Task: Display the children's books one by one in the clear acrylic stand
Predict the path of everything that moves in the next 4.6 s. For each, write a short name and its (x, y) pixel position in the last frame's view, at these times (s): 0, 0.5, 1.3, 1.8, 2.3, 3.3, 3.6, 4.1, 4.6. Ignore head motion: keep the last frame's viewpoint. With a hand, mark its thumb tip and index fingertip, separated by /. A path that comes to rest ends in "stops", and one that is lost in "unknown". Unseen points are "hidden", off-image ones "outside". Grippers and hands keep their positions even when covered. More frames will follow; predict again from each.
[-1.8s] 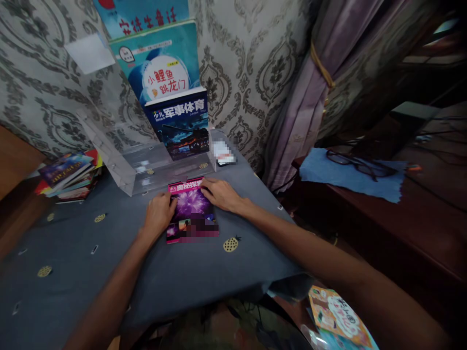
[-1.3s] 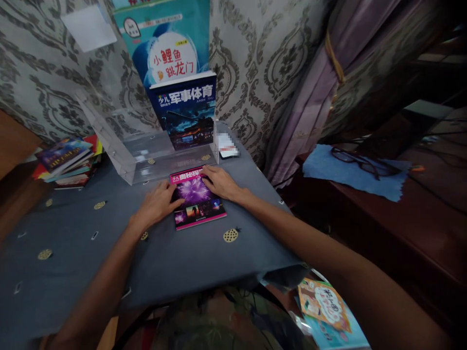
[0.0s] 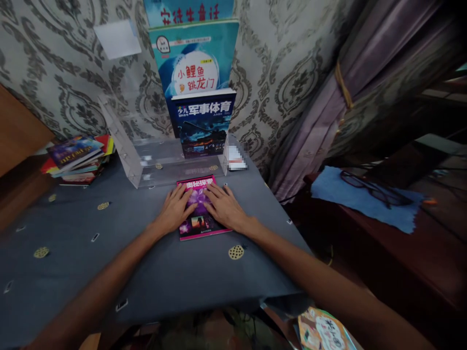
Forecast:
left hand: (195, 204)/(193, 191) (197, 203)/(194, 189) (195, 203)/(190, 189) (187, 194)/(184, 182) (183, 190)/(183, 185) (190, 213)/(199, 208) (183, 215)/(204, 204) (185, 201)/(193, 192) (186, 201)/(193, 189)
right hand: (205, 203)/(202, 192) (201, 193)/(201, 182) (203, 209)/(202, 198) (204, 210)/(203, 197) (218, 197)/(220, 185) (226, 195)/(214, 193) (228, 200)/(213, 194) (225, 195)/(213, 192) (190, 196)/(186, 186)

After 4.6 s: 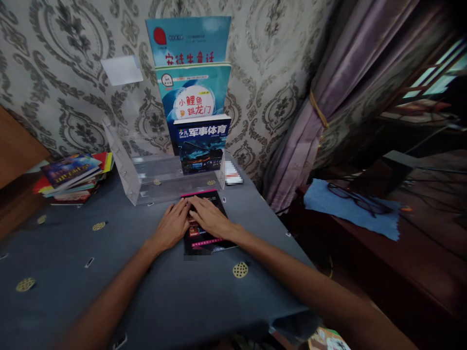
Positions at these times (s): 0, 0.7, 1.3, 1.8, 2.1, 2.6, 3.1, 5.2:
left hand: (186, 218)/(192, 204) (186, 218)/(193, 204) (187, 215)/(192, 205) (206, 205)/(211, 197) (208, 204)/(218, 198) (207, 209)/(224, 207) (208, 215)/(227, 216) unknown
right hand: (191, 213)/(185, 202) (192, 208)/(191, 197) (217, 191)/(209, 189) (219, 187)/(210, 187) (220, 187)/(211, 188) (219, 188)/(211, 189) (219, 189)/(210, 189) (172, 249)/(171, 224)

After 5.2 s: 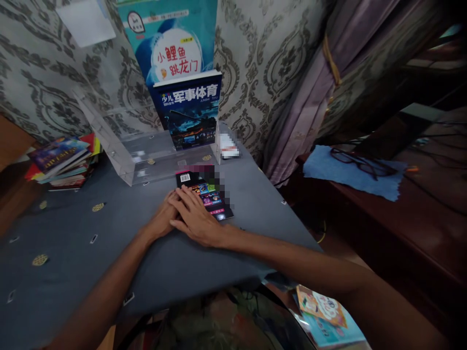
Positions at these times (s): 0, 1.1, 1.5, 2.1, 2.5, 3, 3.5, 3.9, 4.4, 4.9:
pink and purple book: (202, 194) (200, 195) (201, 197) (208, 178) (190, 156) (187, 152) (188, 153) (188, 152) (189, 153) (189, 129)
right hand: (169, 222)/(166, 200) (207, 199)/(202, 189) (208, 197)/(203, 188) (236, 159)/(213, 172) (216, 161)/(209, 159) (210, 157)/(204, 155) (210, 159)/(204, 156) (211, 159)/(205, 157) (213, 160)/(206, 157) (216, 136)/(208, 132)

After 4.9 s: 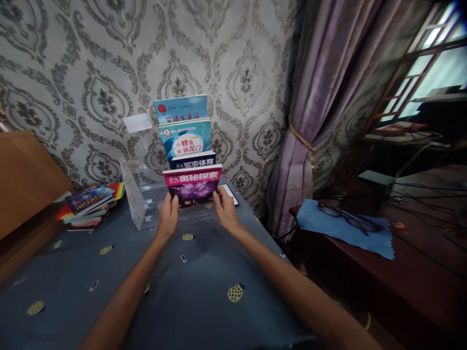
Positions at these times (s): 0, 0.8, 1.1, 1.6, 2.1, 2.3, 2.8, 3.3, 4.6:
pink and purple book: (194, 186) (193, 175) (193, 177) (195, 168) (194, 171) (195, 172) (195, 170) (196, 175) (191, 178)
left hand: (176, 195)/(179, 200) (178, 183)/(180, 186) (178, 185)/(180, 190) (176, 177)/(176, 184) (176, 179)/(176, 185) (177, 179)/(178, 183) (178, 178)/(178, 177) (179, 180)/(178, 177) (177, 179)/(174, 177)
right hand: (214, 192)/(208, 188) (212, 178)/(207, 176) (213, 180)/(208, 178) (217, 172)/(211, 168) (214, 175)/(209, 172) (214, 175)/(209, 172) (214, 176)/(211, 170) (214, 178)/(211, 171) (212, 182)/(208, 173)

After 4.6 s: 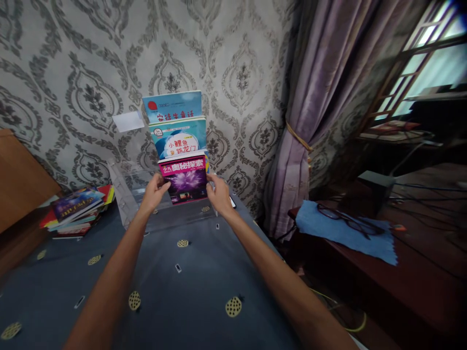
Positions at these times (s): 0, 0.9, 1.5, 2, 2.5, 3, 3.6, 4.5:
pink and purple book: (185, 181) (146, 185) (151, 183) (150, 185) (151, 182) (151, 177) (157, 180) (157, 171)
blue book with yellow heart: hidden (189, 176) (191, 179) (192, 178) (190, 177) (183, 167) (183, 175) (181, 180)
left hand: (171, 182)/(168, 180) (132, 188)/(129, 184) (137, 186)/(135, 184) (137, 187)/(135, 183) (139, 183)/(135, 179) (146, 179)/(143, 177) (159, 182)/(156, 180) (173, 183)/(166, 180)
right hand: (208, 185)/(204, 176) (203, 160)/(197, 153) (208, 164)/(199, 160) (198, 160)/(199, 160) (197, 156)/(198, 160) (191, 142)/(191, 145) (194, 152)/(193, 156) (188, 169)/(194, 160)

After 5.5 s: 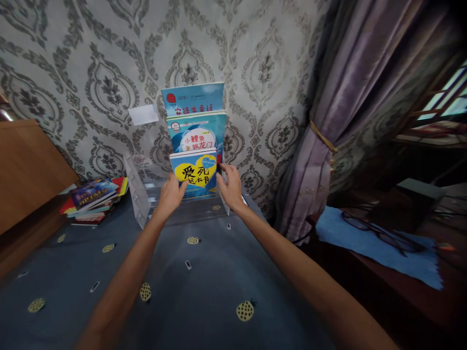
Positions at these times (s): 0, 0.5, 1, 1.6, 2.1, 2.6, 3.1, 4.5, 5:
blue book with yellow heart: (196, 175) (199, 174) (204, 173) stops
left hand: (185, 181)/(179, 176) (190, 182)/(183, 181) (193, 183)/(188, 180) (188, 178)/(188, 169) (186, 177)/(189, 173) (183, 182)/(188, 173) (184, 188)/(189, 178) unknown
right hand: (218, 174)/(217, 165) (228, 179)/(222, 174) (223, 180)/(222, 172) (223, 169)/(223, 159) (221, 170)/(222, 160) (221, 176)/(222, 165) (222, 184)/(224, 173) (220, 166)/(220, 157) unknown

